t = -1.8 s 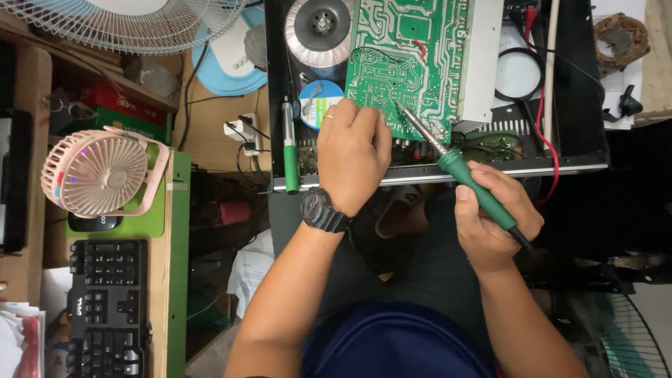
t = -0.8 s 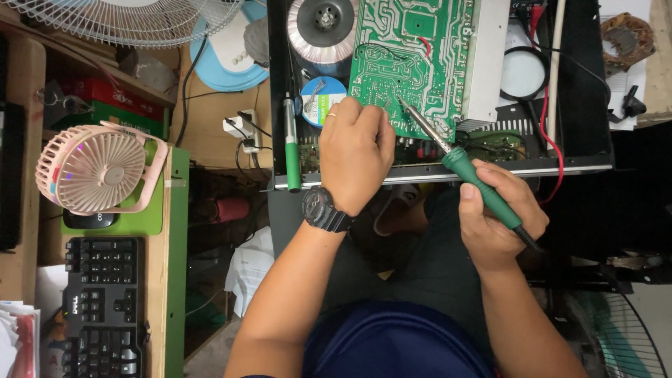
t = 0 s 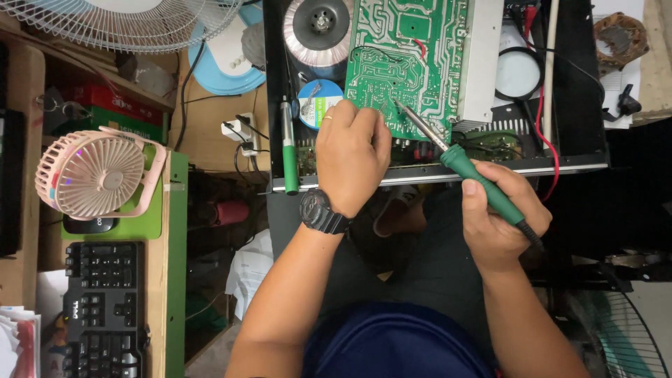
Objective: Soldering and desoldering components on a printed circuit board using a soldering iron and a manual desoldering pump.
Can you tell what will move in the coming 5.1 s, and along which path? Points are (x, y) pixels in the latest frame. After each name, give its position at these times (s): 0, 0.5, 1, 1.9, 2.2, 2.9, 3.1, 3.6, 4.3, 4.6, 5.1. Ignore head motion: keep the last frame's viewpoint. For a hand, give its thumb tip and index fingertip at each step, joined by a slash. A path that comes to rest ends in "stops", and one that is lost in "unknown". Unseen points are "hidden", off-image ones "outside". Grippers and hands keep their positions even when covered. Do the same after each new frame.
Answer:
green soldering iron: (464, 168) (479, 163) (471, 164) (454, 176) stops
left hand: (376, 117)/(374, 128) (378, 117)/(374, 126) (374, 116)/(373, 124) (375, 117)/(373, 124) (376, 117)/(374, 122) (357, 86)/(350, 95) (338, 97)/(353, 97) (347, 95)/(359, 95) (349, 95)/(363, 96) (355, 92)/(365, 95) (376, 95)/(368, 93)
right hand: (472, 176)/(481, 167) (492, 171)/(496, 161) (484, 170)/(489, 162) (450, 187)/(464, 176) (445, 190)/(457, 182) (454, 190)/(464, 180) stops

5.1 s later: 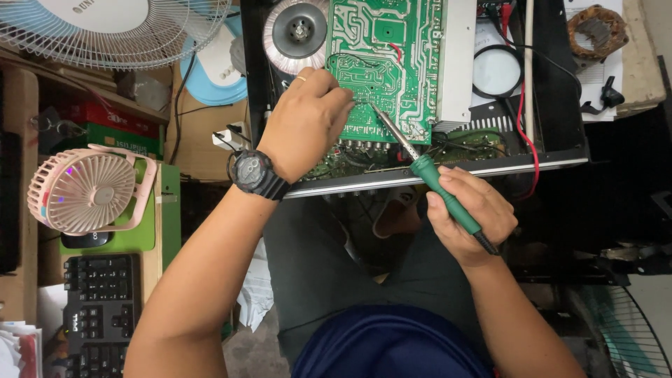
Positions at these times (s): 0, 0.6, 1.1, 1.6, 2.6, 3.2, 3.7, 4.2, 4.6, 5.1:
green soldering iron: (432, 176) (432, 177) (431, 177) (432, 176) (442, 175) (443, 174) (444, 175) (445, 171) stops
metal tweezers: (358, 103) (359, 102) (359, 101) (358, 99) (357, 98) (312, 77) (289, 55) (308, 24) (303, 37) (303, 37)
left hand: (352, 102)/(344, 100) (350, 101)/(347, 103) (351, 99)/(347, 101) (348, 97)/(348, 105) (348, 98)/(349, 103) (303, 88)/(305, 73) (286, 77)/(283, 85) (313, 34)/(301, 42) (285, 132)/(300, 125) outside
right hand: (432, 192)/(442, 179) (433, 191)/(443, 180) (433, 191)/(442, 181) (432, 192)/(443, 180) (444, 190)/(456, 176) (446, 189)/(459, 176) (452, 186)/(460, 172) (453, 182)/(460, 165) (455, 179)/(459, 166) (459, 179)/(462, 164)

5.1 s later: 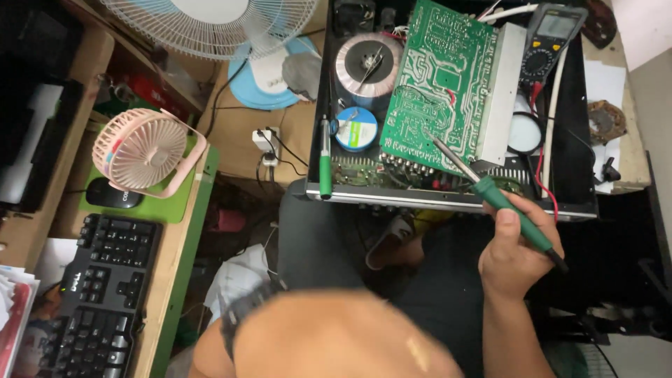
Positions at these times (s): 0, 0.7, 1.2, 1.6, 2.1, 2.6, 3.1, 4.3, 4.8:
green soldering iron: (496, 200) (493, 203) (508, 208) (527, 202) (522, 181) (513, 183) (522, 188) (509, 187) (510, 188)
small bundle of solder wire: hidden hidden hidden hidden (449, 205) (407, 183) (391, 121) stops
left hand: (381, 314)/(401, 337) (344, 118)/(346, 125) (351, 114)/(350, 124) (385, 114)/(389, 120) (448, 201)/(450, 203) (428, 184)/(426, 177) (397, 129)/(392, 126) stops
right hand: (508, 210)/(508, 199) (505, 213)/(507, 203) (520, 218)/(522, 208) (528, 226)/(531, 203) (490, 201)/(518, 194) (535, 207)/(531, 190) (531, 193)/(533, 182) (512, 186)/(517, 178) (514, 187)/(519, 179)

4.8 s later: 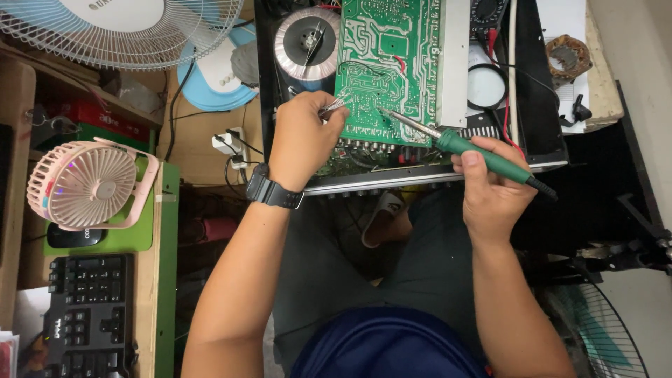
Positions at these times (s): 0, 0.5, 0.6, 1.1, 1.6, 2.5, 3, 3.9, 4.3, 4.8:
small bundle of solder wire: (336, 103) (338, 102) (338, 102) (336, 101) (337, 102) (341, 103) (342, 102) (302, 67) (306, 55) hidden
left hand: (339, 109)/(338, 108) (340, 109)/(338, 106) (339, 107)/(338, 107) (338, 107)/(339, 106) (340, 109)/(341, 108) (342, 108)/(342, 107) (342, 107)/(342, 106) (301, 80)/(300, 82) (305, 77)/(308, 82) (263, 115)/(288, 102)
right hand: (469, 148)/(473, 137) (468, 147)/(473, 138) (468, 147)/(473, 137) (468, 147)/(472, 139) (477, 148)/(480, 139) (470, 147)/(476, 138) (470, 146)/(475, 137) (483, 147)/(484, 139) stops

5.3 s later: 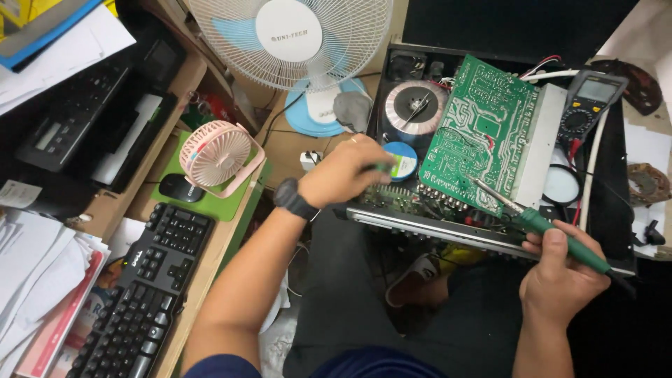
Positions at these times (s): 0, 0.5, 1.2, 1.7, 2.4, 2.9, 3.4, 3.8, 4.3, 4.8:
green and silver desoldering pump: (380, 166) (399, 180) (429, 145) (454, 108) (444, 122) (450, 124) (451, 124) (452, 123) (454, 124) (471, 122)
left hand: (390, 181)/(397, 165) (371, 138)/(399, 196) (434, 143)/(432, 110) (449, 109)/(454, 98) (439, 127)/(447, 116) (447, 130)/(452, 118) (448, 130)/(454, 120) (450, 130)/(456, 120) (452, 130)/(458, 121) (472, 133)/(473, 130)
right hand: (556, 229)/(556, 225) (562, 229)/(560, 224) (560, 230)/(562, 226) (551, 231)/(553, 228) (546, 231)/(548, 230) stops

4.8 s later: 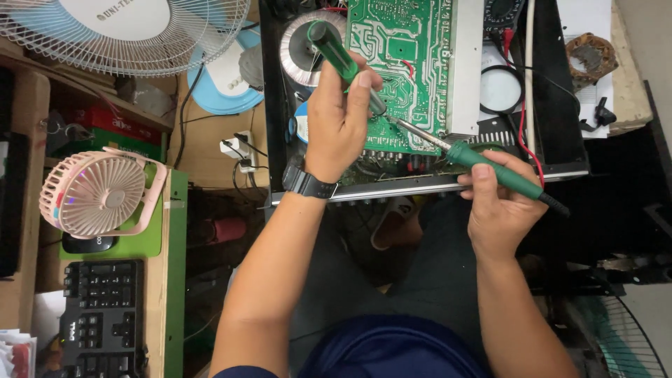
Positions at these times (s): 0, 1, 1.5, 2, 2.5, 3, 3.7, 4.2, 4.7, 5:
green soldering iron: (474, 161) (504, 164) (502, 164) (498, 160) (500, 160) (500, 161) (500, 157) (489, 152) (480, 151) (480, 151)
green and silver desoldering pump: (348, 69) (311, 143) (334, 179) (349, 172) (343, 163) (338, 194) (324, 140) (316, 61) (312, 71) (317, 72)
left hand: (363, 77)/(367, 71) (244, 101)/(319, 155) (290, 121)/(336, 195) (336, 133)/(380, 141) (321, 123)/(367, 120) (279, 153)/(357, 206) (345, 142)/(330, 80) (337, 69)/(329, 43) (315, 75)/(317, 50) (321, 77)/(324, 56)
right hand: (483, 163)/(488, 157) (534, 161)/(512, 159) (531, 159)/(511, 158) (527, 157)/(510, 155) (529, 157)/(510, 155) (528, 158)/(509, 158) (525, 155)/(510, 153) (502, 152)/(501, 149) (495, 152)/(495, 148) (495, 151)/(497, 149)

